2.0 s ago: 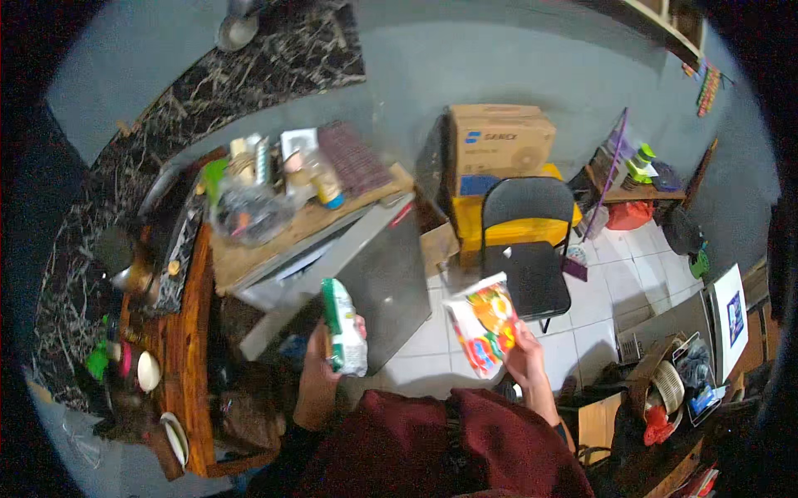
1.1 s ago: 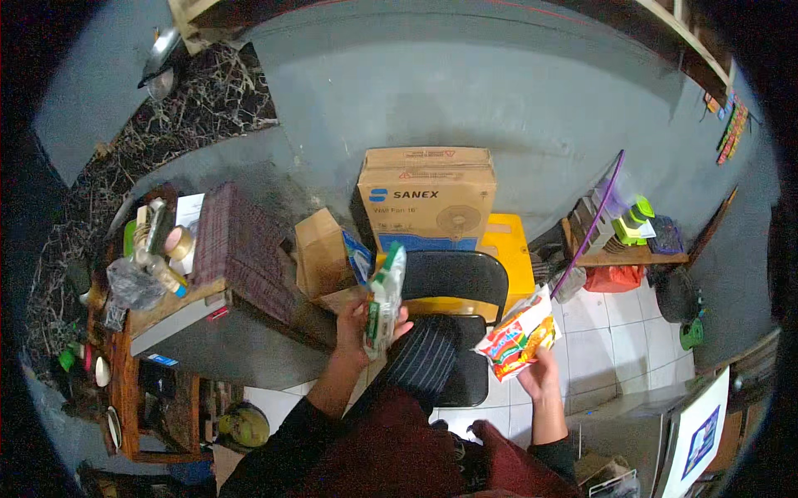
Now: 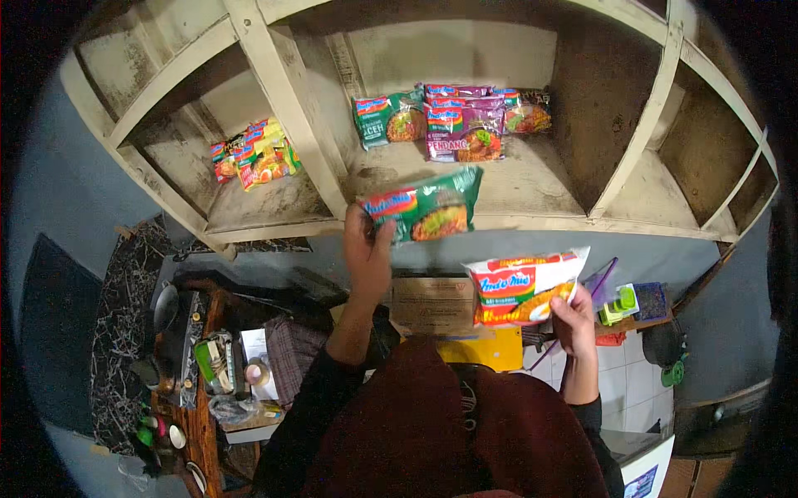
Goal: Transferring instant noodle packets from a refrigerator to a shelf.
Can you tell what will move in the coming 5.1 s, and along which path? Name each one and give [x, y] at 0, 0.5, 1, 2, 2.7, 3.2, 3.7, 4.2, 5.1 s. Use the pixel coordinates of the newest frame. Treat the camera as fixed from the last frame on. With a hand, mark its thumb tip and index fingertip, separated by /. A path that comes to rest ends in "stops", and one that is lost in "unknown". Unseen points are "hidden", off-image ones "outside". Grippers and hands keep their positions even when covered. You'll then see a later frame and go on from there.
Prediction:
green noodle packet: [424, 209] [385, 115] [370, 107] [370, 122] [386, 134] [386, 134] [386, 134] [386, 134] hidden
white and orange noodle packet: [525, 289] [424, 149] [405, 141] [409, 150] [677, 170] [629, 130] [630, 128] hidden hidden
left hand: [393, 227]/[384, 201] [365, 136]/[356, 126] [335, 133]/[365, 116] [339, 150]/[360, 131] [659, 175]/[645, 140] [640, 161]/[614, 136] [652, 180]/[641, 146] [482, 332]/[487, 311] [455, 432]/[458, 426]
right hand: [553, 301]/[550, 278] [459, 141]/[446, 135] [437, 127]/[422, 124] [437, 132]/[424, 128] [679, 178]/[675, 174] [629, 145]/[635, 139] [642, 168]/[643, 150] [511, 331]/[512, 315] [472, 439]/[469, 433]

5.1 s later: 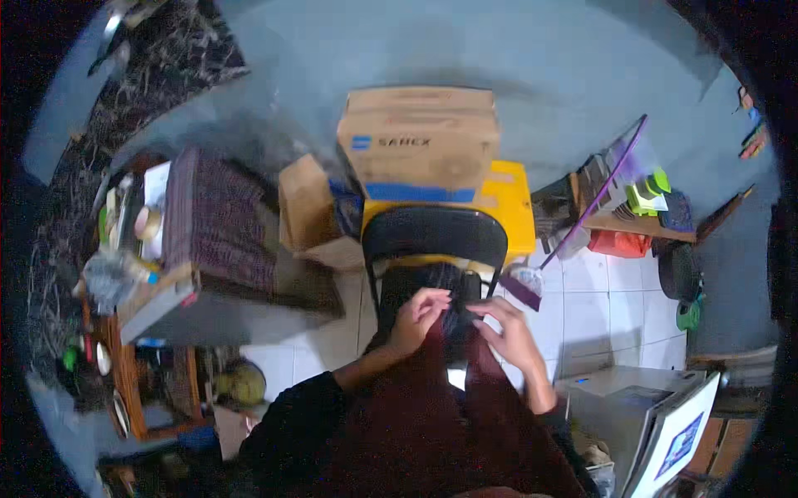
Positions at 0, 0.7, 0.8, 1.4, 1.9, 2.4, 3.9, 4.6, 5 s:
white and orange noodle packet: hidden hidden hidden hidden hidden hidden hidden [232, 295] [172, 375]
purple noodle packet: hidden hidden hidden hidden hidden hidden hidden [245, 326] [223, 434]
gray refrigerator door: [212, 319] [212, 319] [212, 319] [213, 310] [209, 329] [252, 366] [279, 345] stops
left hand: [445, 309]/[453, 296] [227, 342]/[212, 329] [182, 338]/[172, 329] [141, 324]/[136, 318] [148, 353]/[139, 344] [219, 464]/[206, 438] [245, 257]/[252, 254] [231, 299]/[237, 293] [167, 382]/[169, 369]
right hand: [482, 326]/[477, 311] [329, 365]/[315, 356] [263, 360]/[249, 352] [147, 327]/[141, 313] [150, 349]/[143, 337] [211, 438]/[197, 424] [263, 266]/[265, 263] [247, 335]/[247, 338] [238, 448]/[237, 456]

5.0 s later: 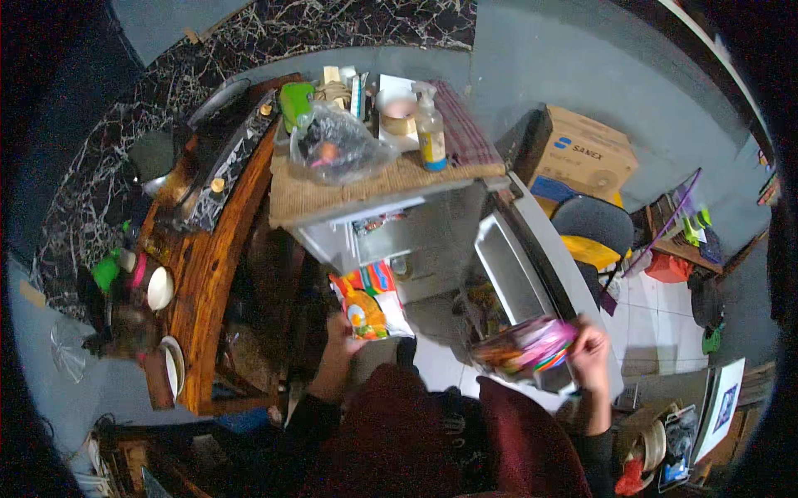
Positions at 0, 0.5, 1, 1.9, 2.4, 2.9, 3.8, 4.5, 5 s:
white and orange noodle packet: [372, 303] [407, 338] [311, 328] [594, 271] [621, 221] [638, 93] hidden outside outside
purple noodle packet: [526, 347] [537, 347] [423, 350] [652, 320] [671, 244] [696, 119] hidden hidden outside
gray refrigerator door: [530, 274] [518, 289] [445, 280] [320, 269] stops
left hand: [358, 314]/[366, 295] [375, 329]/[402, 319] [281, 318]/[312, 297] [579, 255]/[592, 258] [615, 213]/[610, 208] [627, 78]/[619, 78] unknown
right hand: [565, 348]/[575, 353] [574, 349]/[581, 349] [467, 342]/[466, 328] [662, 328]/[646, 320] [677, 262]/[677, 247] [708, 124]/[698, 112] unknown

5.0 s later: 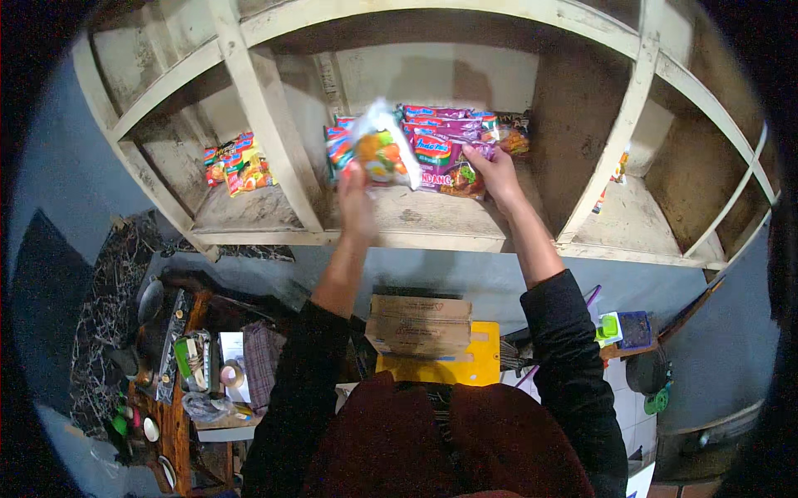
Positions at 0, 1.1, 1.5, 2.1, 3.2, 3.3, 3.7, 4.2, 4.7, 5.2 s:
white and orange noodle packet: [377, 149] [545, 239] [644, 188] [612, 163] hidden hidden hidden hidden hidden hidden
purple noodle packet: [449, 166] [427, 167] [427, 167] [427, 167] hidden hidden hidden hidden hidden hidden
gray refrigerator door: [227, 435] [227, 435] [227, 435] [227, 435] [227, 435] [227, 435] [227, 435] [227, 435] [267, 424] [268, 421]
left hand: [351, 159]/[357, 153] [508, 240]/[492, 206] [642, 211]/[622, 180] [630, 210]/[624, 178] [422, 410]/[421, 405] [430, 427]/[431, 423] [405, 468]/[407, 466] [348, 467]/[348, 463] [215, 435]/[211, 431] [218, 431]/[213, 427]
right hand: [469, 143]/[468, 146] [571, 291]/[600, 241] [656, 206]/[662, 196] [626, 176]/[639, 168] [424, 425]/[418, 410] [433, 438]/[430, 427] [409, 480]/[405, 474] [354, 480]/[349, 477] [220, 433]/[216, 431] [222, 432]/[220, 427]

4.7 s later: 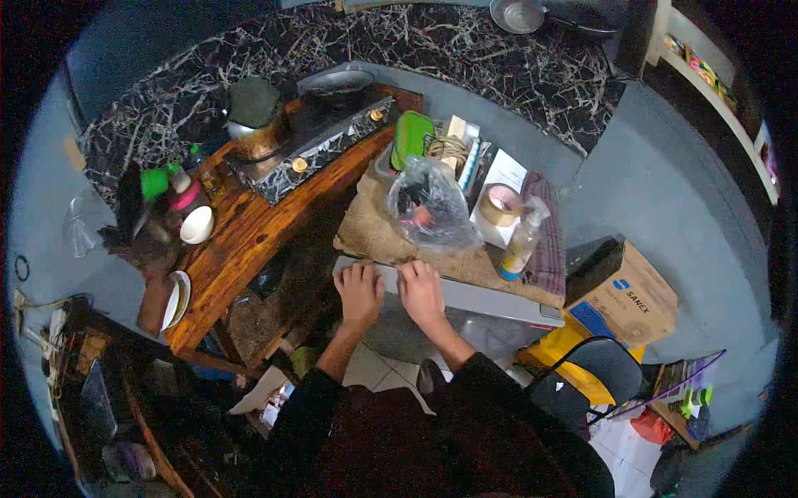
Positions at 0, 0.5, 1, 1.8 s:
gray refrigerator door: [449, 314] [448, 311] [470, 362] [529, 410]
left hand: [382, 281]/[378, 271] [389, 278]/[383, 265] [406, 423]/[399, 393] [471, 480]/[499, 464]
right hand: [406, 282]/[404, 273] [400, 283]/[405, 274] [426, 412]/[421, 399] [514, 493]/[538, 481]

